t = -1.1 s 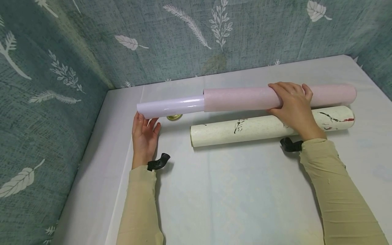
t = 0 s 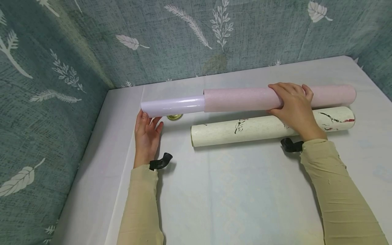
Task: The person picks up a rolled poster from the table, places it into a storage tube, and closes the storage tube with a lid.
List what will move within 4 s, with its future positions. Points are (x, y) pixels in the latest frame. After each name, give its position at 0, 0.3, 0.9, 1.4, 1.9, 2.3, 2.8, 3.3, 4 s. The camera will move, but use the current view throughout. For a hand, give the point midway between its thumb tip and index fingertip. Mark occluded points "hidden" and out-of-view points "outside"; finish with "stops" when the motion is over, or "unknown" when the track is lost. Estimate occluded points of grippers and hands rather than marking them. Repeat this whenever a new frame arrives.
rolled white poster: (173, 106) (174, 106) (175, 106) (176, 106) (177, 106) (178, 106) (179, 105) (181, 105) (183, 105)
left hand: (143, 111) (144, 110) (147, 109) (149, 109) (151, 109) (153, 108) (154, 108) (158, 108) (160, 107)

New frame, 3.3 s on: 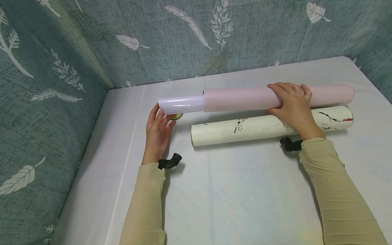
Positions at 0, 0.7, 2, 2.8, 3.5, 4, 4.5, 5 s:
rolled white poster: (181, 105) (183, 104) (187, 103) (190, 103) (193, 103) (195, 103) (197, 102) (199, 103)
left hand: (158, 107) (160, 107) (168, 105) (173, 109) (180, 111) (184, 111) (188, 112) (192, 115)

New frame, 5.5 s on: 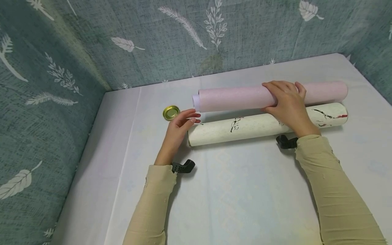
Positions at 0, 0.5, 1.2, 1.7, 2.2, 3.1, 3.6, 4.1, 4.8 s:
gold metal lid: (171, 113) (171, 113) (171, 113) (171, 113) (172, 113) (178, 121) (179, 122) (175, 115) (181, 112)
left hand: (191, 115) (195, 116) (196, 115) (184, 112) (169, 115) (176, 128) (177, 125) (174, 121) (178, 119)

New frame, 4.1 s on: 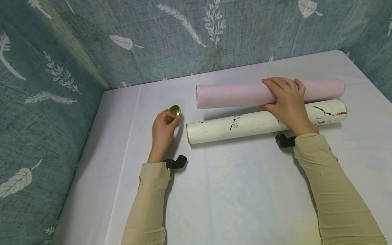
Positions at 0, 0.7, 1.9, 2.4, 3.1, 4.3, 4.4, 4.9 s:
gold metal lid: (174, 113) (180, 110) (183, 107) (187, 100) (194, 98) stops
left hand: (173, 119) (178, 117) (177, 103) (182, 97) (189, 95) (192, 98) stops

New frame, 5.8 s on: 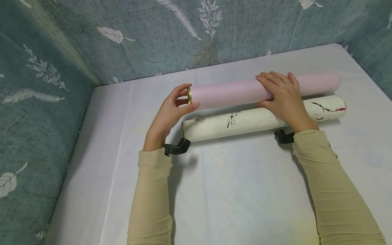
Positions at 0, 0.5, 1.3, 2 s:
pink storage tube: (265, 89) (251, 89) (243, 90) hidden
gold metal lid: (189, 97) (176, 98) (171, 100) hidden
left hand: (190, 94) (175, 95) (172, 104) unknown

